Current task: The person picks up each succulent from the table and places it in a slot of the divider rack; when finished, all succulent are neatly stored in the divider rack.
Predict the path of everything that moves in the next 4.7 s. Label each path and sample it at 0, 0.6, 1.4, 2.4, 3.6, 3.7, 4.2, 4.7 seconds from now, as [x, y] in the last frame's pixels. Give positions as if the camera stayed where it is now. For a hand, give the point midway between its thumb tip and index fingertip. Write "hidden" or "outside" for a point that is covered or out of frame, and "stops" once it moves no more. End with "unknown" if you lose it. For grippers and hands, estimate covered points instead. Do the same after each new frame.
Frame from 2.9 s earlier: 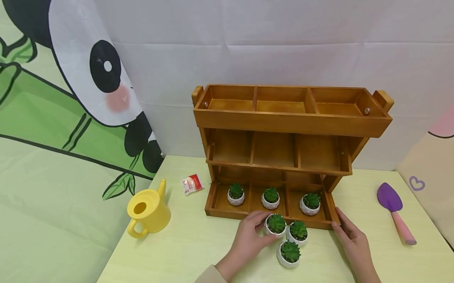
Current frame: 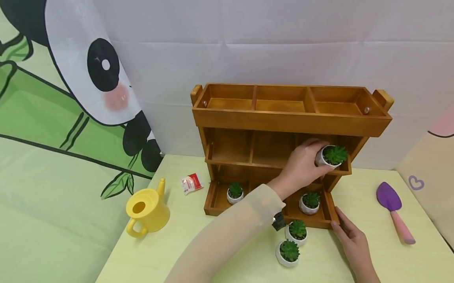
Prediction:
left hand: [325, 156] [325, 157] [318, 156] [312, 159] [311, 172] [311, 175] [305, 197] [292, 218]

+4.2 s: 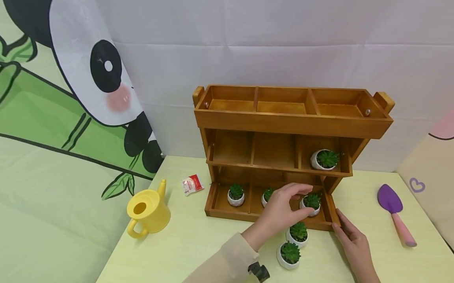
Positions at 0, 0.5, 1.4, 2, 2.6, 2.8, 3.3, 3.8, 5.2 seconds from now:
succulent in white pot: [289, 255] [289, 255] [289, 255] [289, 254] [289, 255] [288, 255] [288, 255] [287, 255] [282, 231]
left hand: [306, 198] [292, 220] [284, 237] [285, 249] [287, 252] [286, 252] [285, 252] [285, 252] [277, 228]

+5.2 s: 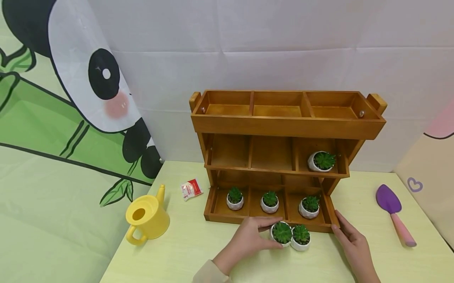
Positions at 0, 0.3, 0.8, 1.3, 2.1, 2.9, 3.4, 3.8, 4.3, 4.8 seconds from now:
succulent in white pot: [282, 234] [280, 223] [280, 211] [279, 197] [278, 174] [276, 158] stops
left hand: [276, 231] [275, 221] [275, 209] [274, 196] [272, 173] [270, 156] stops

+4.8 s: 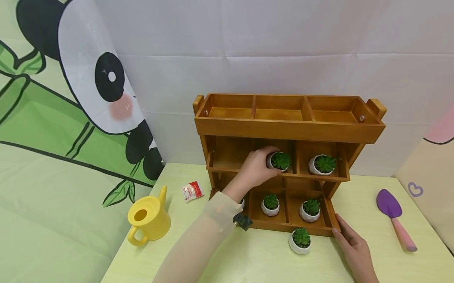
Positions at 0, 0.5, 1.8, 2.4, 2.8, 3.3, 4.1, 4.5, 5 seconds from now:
left hand: [274, 161] [273, 161] [267, 166] [271, 179] [276, 196] [283, 217] [288, 237] [290, 239] [295, 241]

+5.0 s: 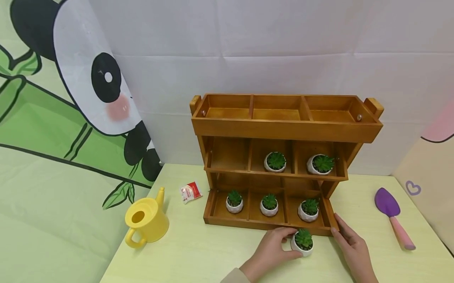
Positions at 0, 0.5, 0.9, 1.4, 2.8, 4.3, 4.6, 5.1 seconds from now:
succulent in white pot: [302, 242] [306, 246] [307, 246] [307, 246] [289, 234] [257, 203] [251, 194] [240, 178]
left hand: [293, 241] [303, 244] [303, 244] [303, 244] [284, 232] [252, 201] [247, 192] [236, 176]

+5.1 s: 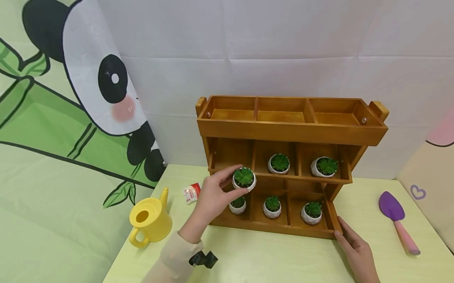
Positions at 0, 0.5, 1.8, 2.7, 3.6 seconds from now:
succulent in white pot: [244, 179] [236, 161] [238, 155] [234, 157] [234, 160]
left hand: [240, 178] [231, 160] [233, 154] [229, 155] [228, 156]

